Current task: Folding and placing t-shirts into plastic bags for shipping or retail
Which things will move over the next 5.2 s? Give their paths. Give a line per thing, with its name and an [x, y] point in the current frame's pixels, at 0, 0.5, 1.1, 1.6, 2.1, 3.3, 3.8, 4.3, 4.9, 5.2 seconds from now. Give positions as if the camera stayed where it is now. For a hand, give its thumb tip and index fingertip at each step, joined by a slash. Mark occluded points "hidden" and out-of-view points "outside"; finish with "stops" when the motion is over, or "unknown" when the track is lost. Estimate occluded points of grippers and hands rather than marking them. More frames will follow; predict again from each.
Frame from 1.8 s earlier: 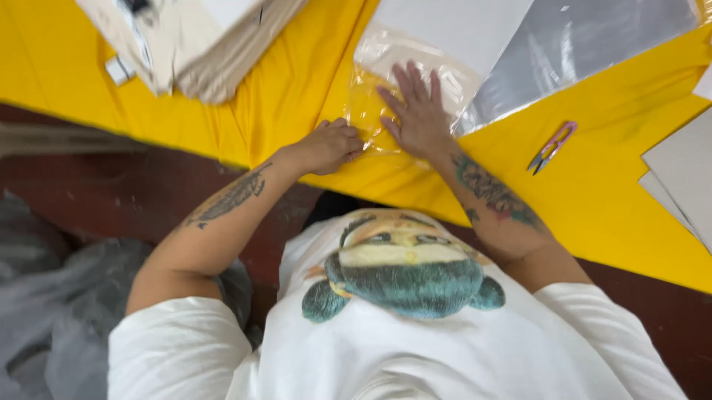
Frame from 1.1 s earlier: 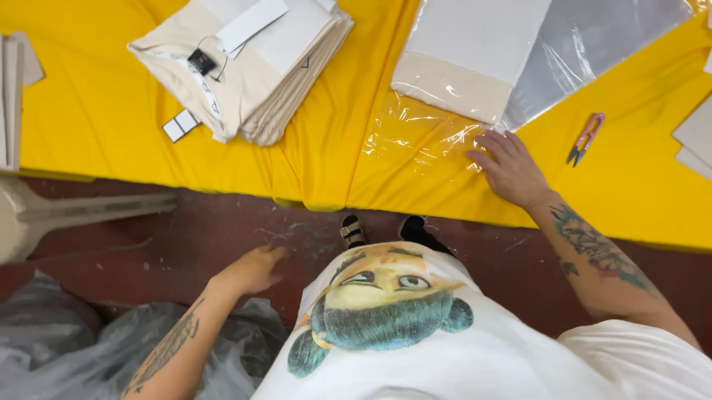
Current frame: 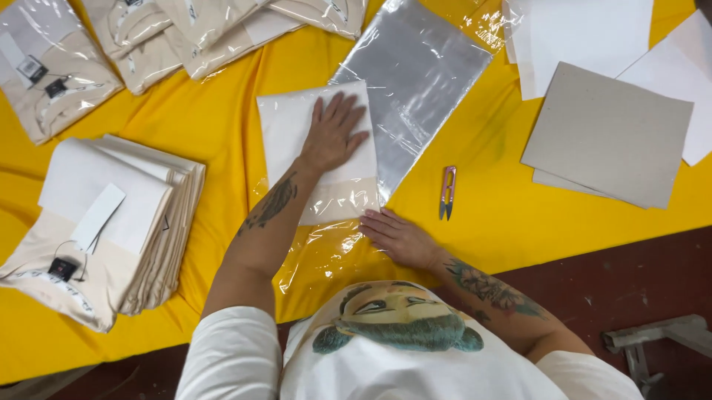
cream t-shirt packed in a clear bag: [319, 153] [321, 149] [322, 145] [319, 144] [319, 151] [320, 140] [316, 137] [319, 135] [290, 89] [90, 50]
left hand: [369, 133]/[365, 108] [324, 213]/[337, 193] [287, 231]/[289, 222] [277, 244]/[285, 230] [276, 248]/[287, 239] [257, 182]/[253, 180] [317, 187]/[315, 164] [282, 177]/[281, 154] [231, 171]/[230, 146] [73, 106]/[53, 99]
right hand: [369, 244]/[357, 229] [365, 242]/[355, 233] [365, 204]/[362, 205] [361, 198]/[363, 194] [361, 256]/[357, 235] [367, 165]/[371, 174] [365, 165]/[370, 173] [321, 217]/[338, 159] [281, 192]/[279, 162] [303, 214]/[306, 181]

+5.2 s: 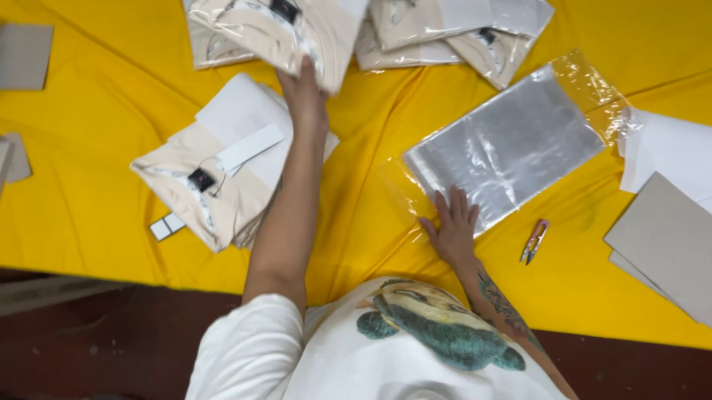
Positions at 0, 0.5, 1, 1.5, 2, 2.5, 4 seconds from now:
cream t-shirt packed in a clear bag: [291, 20] [198, 30] stops
folded cream t-shirt with tags: [226, 159] [226, 159] [224, 156] [350, 192] [369, 224] stops
left hand: [307, 58]/[283, 46] [177, 192]/[124, 185] [191, 209]/[173, 200] [309, 247]/[295, 238] [346, 207]/[338, 199] [461, 191]/[453, 189] [444, 179]/[447, 183]
right hand: [422, 219]/[438, 191] [350, 172]/[349, 159] [275, 142]/[291, 130] [398, 210]/[411, 192] [452, 211]/[456, 199] [495, 190]/[485, 190] [499, 181]/[476, 174]

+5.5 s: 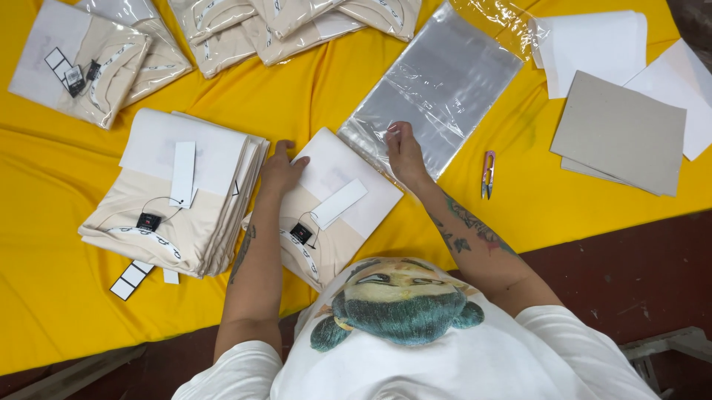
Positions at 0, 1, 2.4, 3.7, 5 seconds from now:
folded cream t-shirt with tags: [328, 208] [341, 227] [361, 193] [370, 206] [363, 207]
clear plastic bag: [432, 98] [431, 95] [425, 108] [417, 118] [367, 168]
left hand: [306, 160]/[291, 149] [347, 168]/[357, 136] [324, 147]/[304, 119] [385, 192]/[403, 177] [377, 225]/[369, 222]
right hand: [390, 136]/[389, 131] [385, 172]/[358, 162] [428, 180]/[428, 179] [406, 177]/[415, 166] [399, 181]/[401, 180]

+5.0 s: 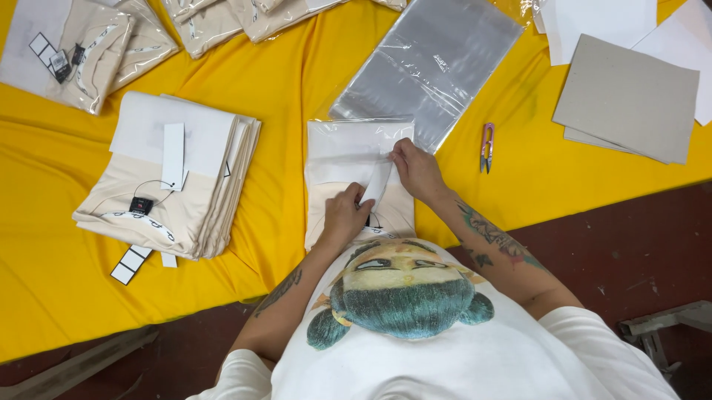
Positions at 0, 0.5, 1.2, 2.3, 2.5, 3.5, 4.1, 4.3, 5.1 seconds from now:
left hand: [373, 202]/[364, 199] [384, 192]/[382, 178] [331, 212]/[328, 211] [336, 180]/[332, 171] [368, 193]/[353, 176] [349, 191]/[341, 174] [330, 203]/[330, 193] [340, 197]/[339, 188] [355, 199]/[355, 182]
right hand: [394, 155]/[396, 154] [391, 177]/[397, 178] [391, 196]/[396, 194] [394, 169]/[399, 169] [395, 171]/[398, 173] [389, 180]/[396, 180] [392, 171]/[398, 171] [392, 170]/[397, 171] [388, 186]/[392, 186]

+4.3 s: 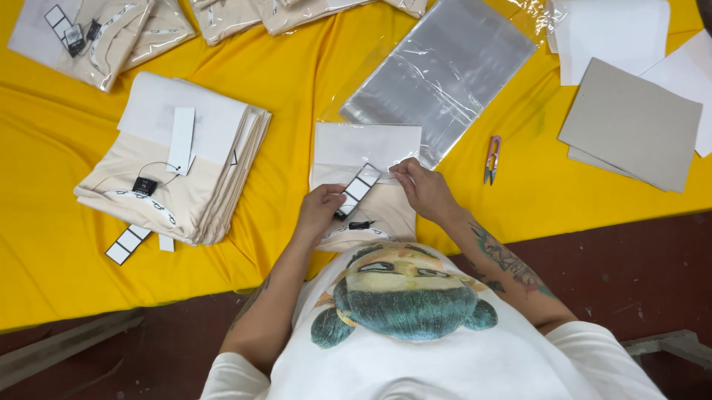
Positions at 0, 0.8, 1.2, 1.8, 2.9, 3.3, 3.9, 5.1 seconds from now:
folded cream t-shirt with tags: [365, 184] [366, 183] [365, 185] [365, 184] [361, 190] [359, 192] [374, 157] [386, 100]
clear plastic bag: [366, 152] [367, 153] [368, 155] [367, 151] [361, 172] [359, 182] [383, 150] [385, 109]
left hand: [343, 197]/[342, 188] [357, 200]/[358, 183] [355, 203]/[351, 189] [341, 193]/[341, 184] [323, 212]/[329, 211] [325, 245]/[306, 234] [330, 174]/[329, 163] [397, 186]/[405, 167]
right hand: [398, 174]/[402, 175] [392, 189]/[396, 190] [394, 186]/[394, 180] [375, 171]/[370, 170] [375, 219]/[381, 220] [375, 231]/[381, 227] [357, 182]/[360, 182] [360, 233]/[360, 229]

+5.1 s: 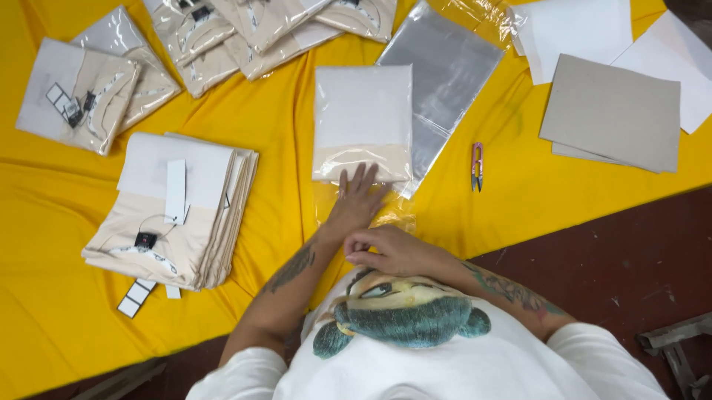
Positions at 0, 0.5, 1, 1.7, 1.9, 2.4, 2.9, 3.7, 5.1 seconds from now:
left hand: [386, 205]/[391, 186] [368, 180]/[373, 154] [315, 161]/[320, 160] [346, 191]/[358, 180] [360, 179]/[362, 170] [368, 172]/[368, 166] [314, 222]/[316, 232] [359, 202]/[362, 186] [305, 228]/[309, 217]
right hand: [347, 260]/[348, 255] [400, 202]/[398, 208] [315, 268]/[310, 262] [375, 206]/[371, 185] [375, 201]/[373, 183] [375, 184]/[372, 182] [374, 190]/[373, 185] [383, 172]/[394, 168] [363, 202]/[358, 173]

